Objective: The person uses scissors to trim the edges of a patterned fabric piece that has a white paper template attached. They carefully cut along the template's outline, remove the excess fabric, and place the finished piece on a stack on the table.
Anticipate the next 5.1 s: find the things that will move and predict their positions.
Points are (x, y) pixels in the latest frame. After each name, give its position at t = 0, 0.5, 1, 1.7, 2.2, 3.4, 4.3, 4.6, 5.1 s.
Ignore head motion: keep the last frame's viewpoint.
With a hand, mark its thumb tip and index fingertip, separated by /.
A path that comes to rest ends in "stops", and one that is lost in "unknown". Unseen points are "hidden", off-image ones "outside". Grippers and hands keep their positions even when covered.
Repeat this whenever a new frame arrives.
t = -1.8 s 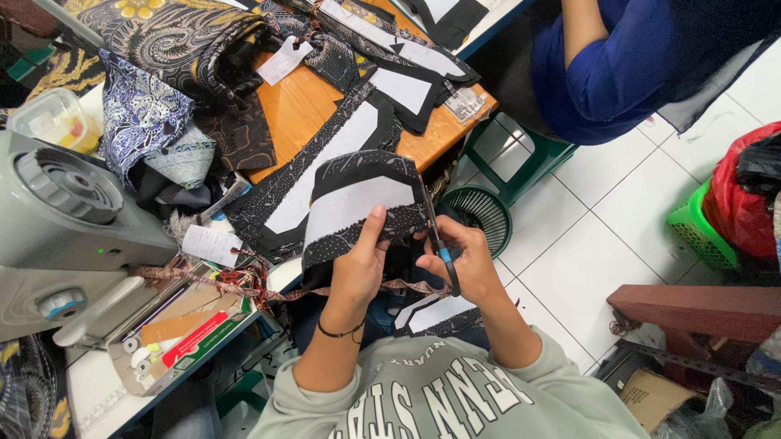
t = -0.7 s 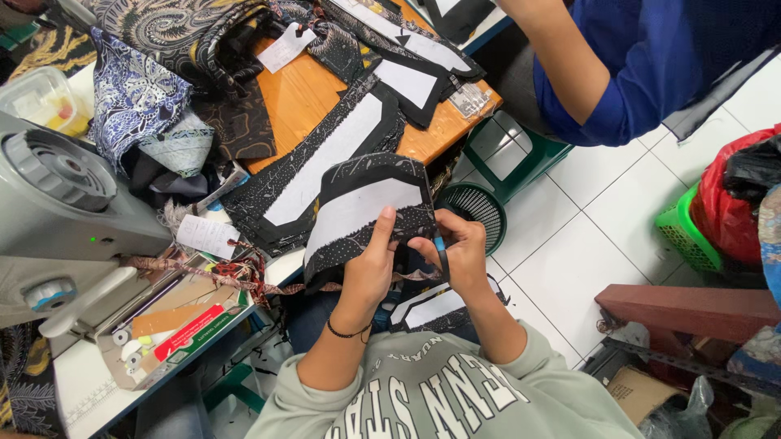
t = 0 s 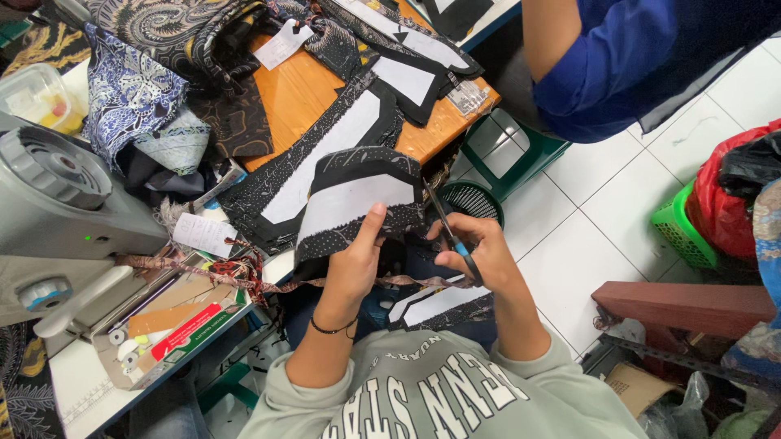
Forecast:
scissors with black and blue handles: (455, 240) (463, 239) (467, 239) (467, 239) (465, 236) (469, 260) (468, 251) (469, 256) (466, 260)
left hand: (377, 208)/(385, 199) (392, 220)/(397, 225) (396, 221)/(399, 227) (399, 226)/(402, 220) (399, 224)/(403, 220) (368, 207)/(363, 186) (387, 219)/(388, 202) (367, 211)/(365, 193) (371, 215)/(370, 195)
right hand: (433, 260)/(434, 237) (440, 262)/(445, 235) (442, 258)/(450, 236) (443, 259)/(452, 233) (439, 254)/(449, 231) (447, 282)/(450, 256) (445, 271)/(452, 247) (447, 278)/(450, 249) (443, 282)/(448, 252)

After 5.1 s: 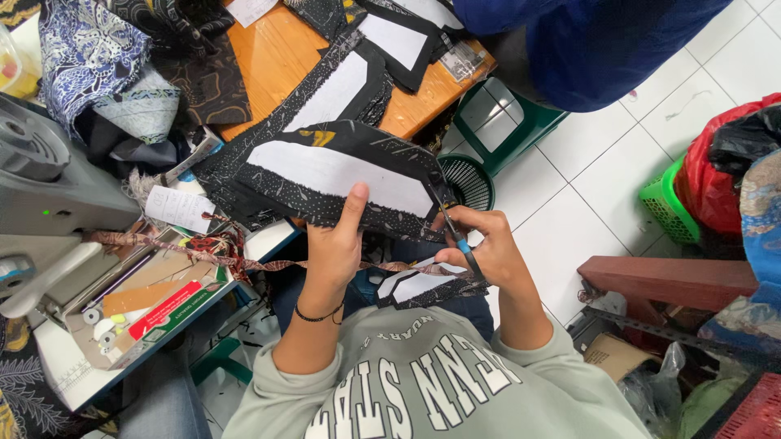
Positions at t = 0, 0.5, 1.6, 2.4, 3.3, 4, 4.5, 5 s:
scissors with black and blue handles: (458, 239) (458, 237) (460, 238) (456, 234) (463, 222) (470, 235) stops
left hand: (359, 191)/(357, 171) (361, 192)/(361, 175) (360, 195)/(360, 177) (367, 201)/(365, 182) (372, 206)/(372, 186) (382, 201)/(385, 189) stops
right hand: (433, 261)/(439, 230) (432, 256)/(441, 230) (433, 253)/(444, 232) (429, 251)/(443, 227) (437, 240)/(443, 215) (453, 266)/(450, 228) (449, 264)/(452, 230) (449, 258)/(454, 229)

